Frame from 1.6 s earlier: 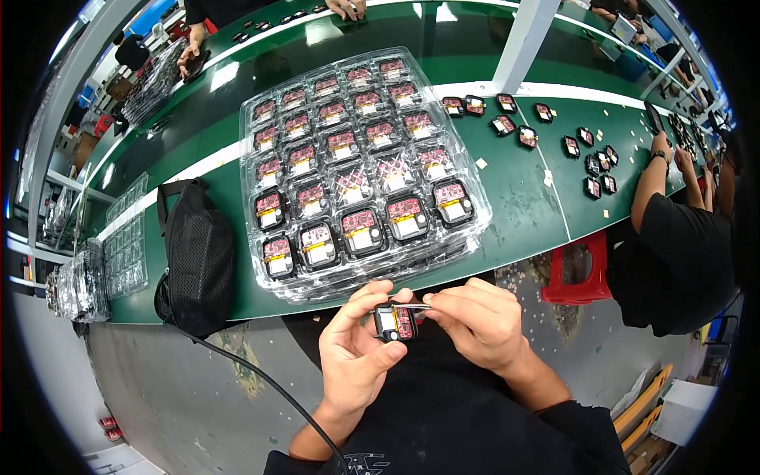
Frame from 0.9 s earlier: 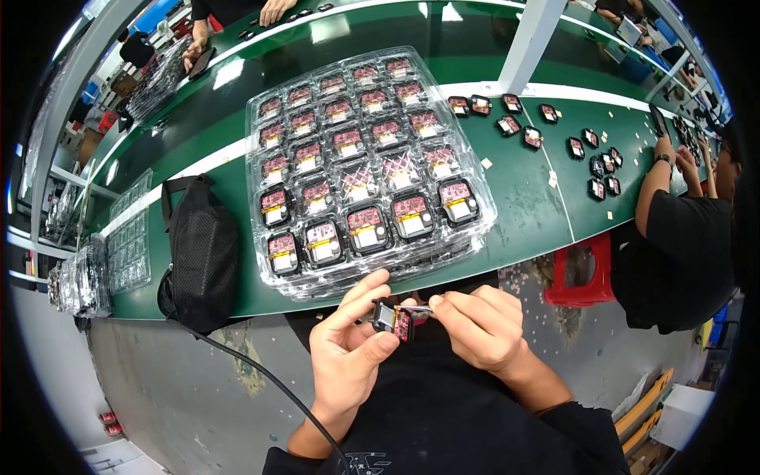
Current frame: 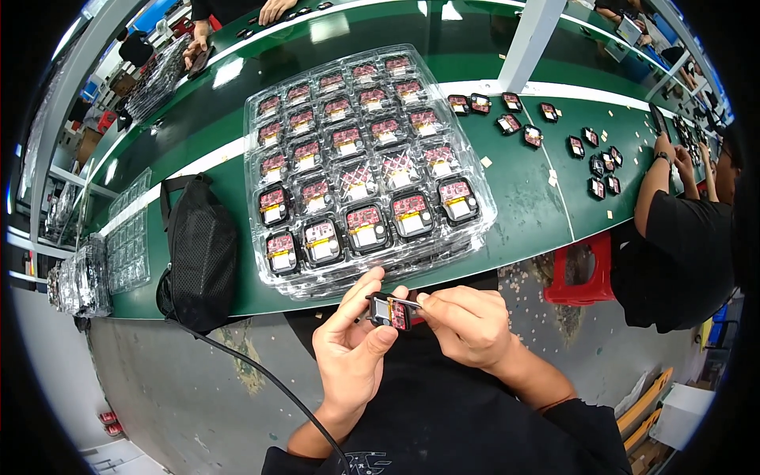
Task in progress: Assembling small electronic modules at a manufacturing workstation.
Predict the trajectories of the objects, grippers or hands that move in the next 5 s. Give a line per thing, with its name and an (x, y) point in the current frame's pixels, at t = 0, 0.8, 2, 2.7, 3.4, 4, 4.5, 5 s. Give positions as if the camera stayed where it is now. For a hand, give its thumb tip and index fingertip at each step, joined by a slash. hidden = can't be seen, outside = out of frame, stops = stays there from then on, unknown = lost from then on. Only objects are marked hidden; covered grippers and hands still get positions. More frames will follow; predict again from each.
metal tweezers: (411, 303) (468, 287) (527, 246) (579, 206) (479, 316) (428, 297) stops
black module with red circuit board: (389, 311) (323, 271) (313, 190) stops
black module with red circuit board: (596, 188) (596, 188) (596, 188) (584, 198) (458, 315) (413, 310) stops
left hand: (394, 329)/(375, 279) (355, 309)/(298, 243) (327, 223)/(314, 194) (312, 229)/(302, 183) (452, 321)/(445, 296) (423, 340)/(398, 272) stops
right hand: (427, 312)/(422, 297) (457, 291)/(466, 276) (514, 245)/(523, 233) (574, 200)/(584, 202) (448, 334)/(452, 318) (441, 308)/(445, 287) stops

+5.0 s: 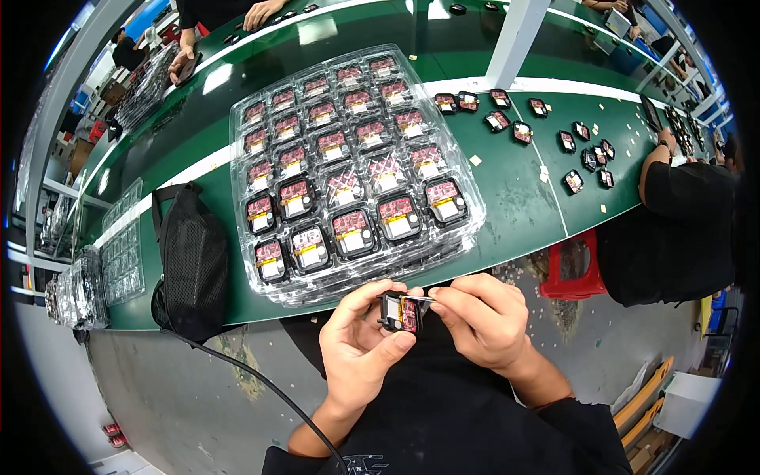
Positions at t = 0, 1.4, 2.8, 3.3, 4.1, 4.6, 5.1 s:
metal tweezers: (423, 298) (563, 191) (428, 292) (426, 296) (511, 260) (518, 165) (519, 194)
black module with red circuit board: (400, 313) (340, 182) stops
black module with red circuit board: (572, 182) (565, 183) (404, 303) (407, 310) (411, 326) (356, 181) (383, 164)
black module with red circuit board: (521, 132) (521, 132) (521, 132) (521, 132) (521, 132) (521, 138) (521, 165)
left hand: (414, 339)/(386, 280) (369, 208)/(340, 181) (415, 331)/(384, 277) (421, 336)/(389, 284) (429, 361)/(390, 305) (373, 175)/(349, 164) (393, 187)/(380, 172)
right hand: (434, 305)/(439, 292) (560, 185)/(568, 181) (437, 300)/(441, 277) (435, 301)/(442, 291) (486, 240)/(488, 230) (514, 166)/(524, 146) (516, 193)/(524, 176)

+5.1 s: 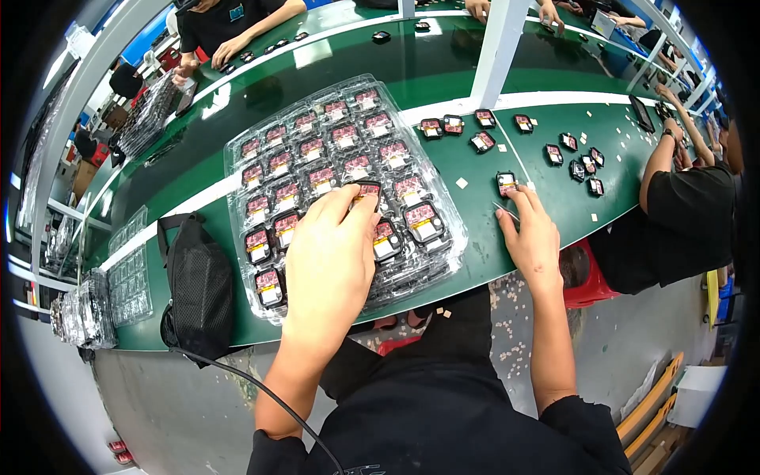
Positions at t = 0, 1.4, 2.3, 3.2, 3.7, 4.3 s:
metal tweezers: (507, 211) (507, 212) (497, 295) (443, 320) (436, 319) (420, 312)
black module with red circuit board: (507, 184) (504, 196) (480, 267) (410, 325) (406, 322) (394, 327)
left hand: (378, 218)/(366, 203) (384, 240)/(374, 209) (392, 235)/(380, 209) (396, 330)/(396, 283) (395, 324)/(395, 282) (402, 357)/(381, 295)
right hand: (504, 211)/(511, 194) (500, 212)/(514, 203) (458, 289)/(491, 272) (418, 350)/(438, 302) (420, 330)/(429, 302) (443, 317)/(432, 301)

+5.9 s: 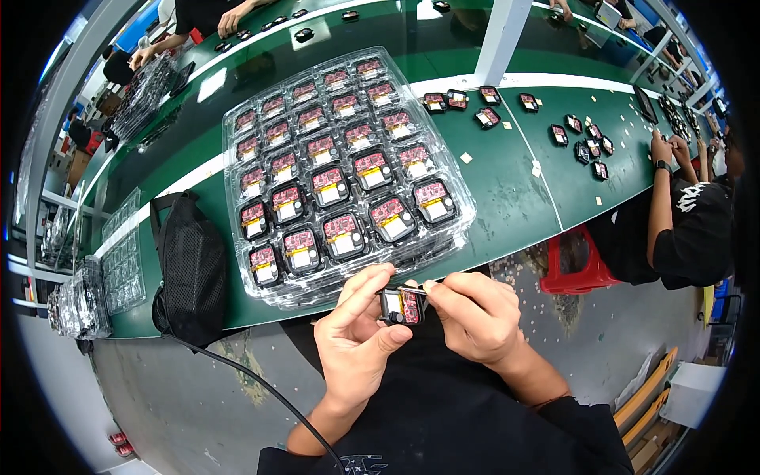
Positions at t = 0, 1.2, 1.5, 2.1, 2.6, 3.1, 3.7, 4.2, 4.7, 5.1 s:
metal tweezers: (418, 290) (430, 194) (431, 203) (432, 212) (435, 220) (482, 125) (505, 321) (467, 347) (439, 301) (405, 284)
black module with red circuit board: (401, 305) (413, 156) stops
black module with red circuit board: (487, 118) (487, 118) (487, 118) (487, 118) (487, 118) (495, 116) (455, 283) (425, 310) (386, 303) (386, 303)
left hand: (413, 332)/(385, 267) (373, 283)/(355, 256) (372, 281)/(355, 255) (370, 279)/(354, 255) (371, 279)/(354, 257) (373, 281)/(352, 255) (407, 328)/(414, 274) (392, 320)/(406, 265) (401, 331)/(364, 267) (402, 334)/(365, 266)
right hand: (440, 300)/(432, 282) (454, 180)/(417, 160) (451, 189)/(420, 157) (465, 208)/(428, 159) (470, 214)/(433, 165) (491, 132)/(486, 112) (451, 310)/(476, 259) (415, 342)/(435, 294) (415, 334)/(424, 269) (415, 293)/(415, 276)

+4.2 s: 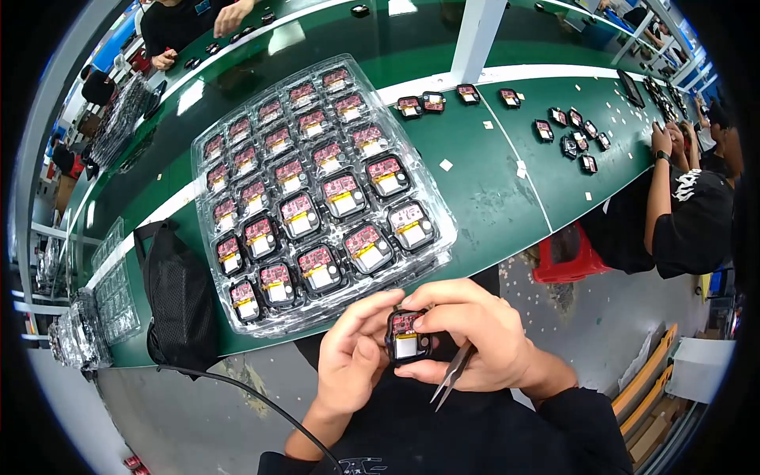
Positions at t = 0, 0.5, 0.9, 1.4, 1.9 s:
metal tweezers: (452, 374) (420, 332) (385, 312) stops
black module with red circuit board: (408, 336) (368, 332) stops
left hand: (374, 353)/(386, 292) (384, 364)/(342, 299) (386, 365)/(343, 297) (385, 364)/(342, 302) (393, 362)/(349, 302)
right hand: (400, 370)/(415, 326) (398, 366)/(402, 299) (397, 320)/(395, 305) stops

